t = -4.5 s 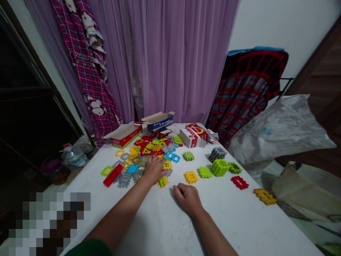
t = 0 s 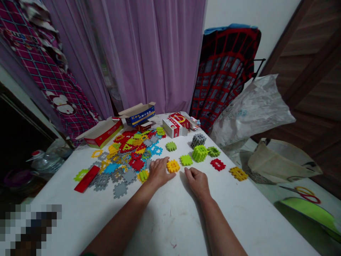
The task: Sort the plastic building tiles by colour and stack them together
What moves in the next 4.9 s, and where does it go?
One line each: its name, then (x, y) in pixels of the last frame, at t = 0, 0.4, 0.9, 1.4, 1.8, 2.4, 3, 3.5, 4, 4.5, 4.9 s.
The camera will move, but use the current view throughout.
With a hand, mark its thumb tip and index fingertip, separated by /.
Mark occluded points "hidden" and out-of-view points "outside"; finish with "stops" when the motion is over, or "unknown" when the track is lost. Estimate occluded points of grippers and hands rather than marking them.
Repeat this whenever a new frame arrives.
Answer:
solid yellow tile: (141, 149) (141, 149) (141, 149) (141, 149) (143, 150) (144, 156) (146, 157) (147, 154) (147, 154) (161, 159) (162, 160)
left hand: (173, 173)/(170, 159) (172, 173)/(170, 160) (150, 161)/(150, 156) (142, 155)/(139, 153) (139, 152)/(140, 153) (143, 162)/(141, 153) (144, 162)/(141, 158) (146, 161)/(142, 154) (146, 159)/(143, 154) (159, 164)/(157, 158) (154, 154)/(157, 153)

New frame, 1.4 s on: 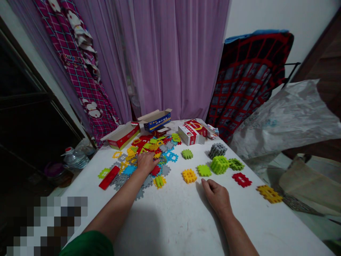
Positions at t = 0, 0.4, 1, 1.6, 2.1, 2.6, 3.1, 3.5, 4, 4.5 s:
solid yellow tile: (157, 151) (159, 155) (161, 161) (163, 162) (163, 159) (163, 159) (176, 165) stops
left hand: (159, 160)/(155, 157) (156, 156)/(156, 158) (159, 166)/(157, 157) (160, 166)/(157, 162) (161, 166)/(158, 159) (162, 164)/(159, 158) (175, 171)/(173, 165) (170, 160)/(173, 159) (169, 154)/(171, 153) (155, 156)/(154, 158)

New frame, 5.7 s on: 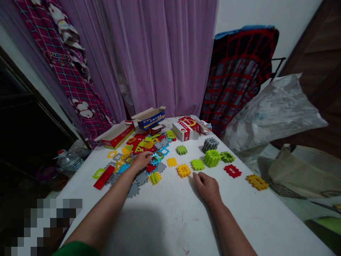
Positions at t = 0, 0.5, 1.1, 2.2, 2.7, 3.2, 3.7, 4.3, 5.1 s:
small green tile stack: (182, 150) (182, 150) (188, 148) stops
blue square frame tile: (164, 151) (164, 151) (164, 151) (164, 151) (164, 151) (168, 152) (175, 151) stops
left hand: (150, 158)/(153, 155) (174, 152)/(174, 150) (187, 149)/(185, 150) (149, 164)/(159, 158) (152, 166)/(160, 160) (164, 157)/(166, 151) (174, 156)/(171, 151) (166, 154)/(164, 154) (147, 155)/(143, 157)

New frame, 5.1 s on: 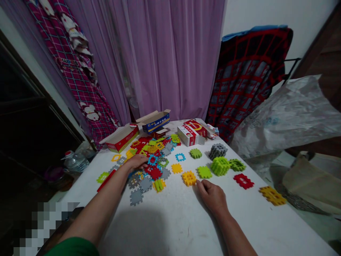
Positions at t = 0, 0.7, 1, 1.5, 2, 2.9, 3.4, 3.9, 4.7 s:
blue square frame tile: (153, 160) (153, 160) (153, 160) (153, 160) (153, 160) (148, 163) (151, 159) (181, 155) (181, 157)
left hand: (152, 159)/(147, 161) (150, 168)/(154, 157) (148, 165)/(154, 158) (157, 166)/(149, 161) (157, 166)/(150, 162) (149, 168)/(145, 161) (152, 163)/(149, 157) (179, 160)/(176, 153) (181, 161)/(177, 154)

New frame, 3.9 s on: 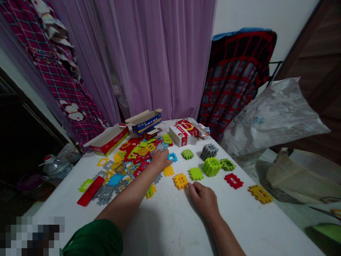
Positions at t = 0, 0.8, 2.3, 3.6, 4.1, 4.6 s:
solid blue tile: (115, 180) (115, 180) hidden (156, 167) (157, 171) (157, 171)

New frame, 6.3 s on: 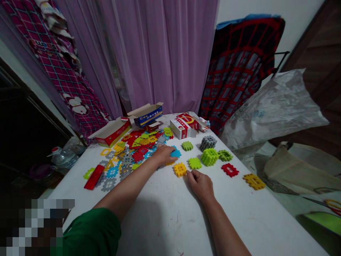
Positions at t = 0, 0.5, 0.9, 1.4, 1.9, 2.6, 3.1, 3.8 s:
solid blue tile: (175, 154) (182, 157) stops
blue perforated tile: (146, 155) (146, 155) (146, 155) (146, 155) (146, 155) (157, 162) (156, 166) (157, 165)
left hand: (177, 160)/(176, 152) (180, 156)/(179, 152) (157, 158)/(160, 157) (141, 169)/(144, 166) (148, 159)/(148, 160) (154, 158)/(154, 164) (152, 167)/(153, 162) (156, 169)/(157, 162)

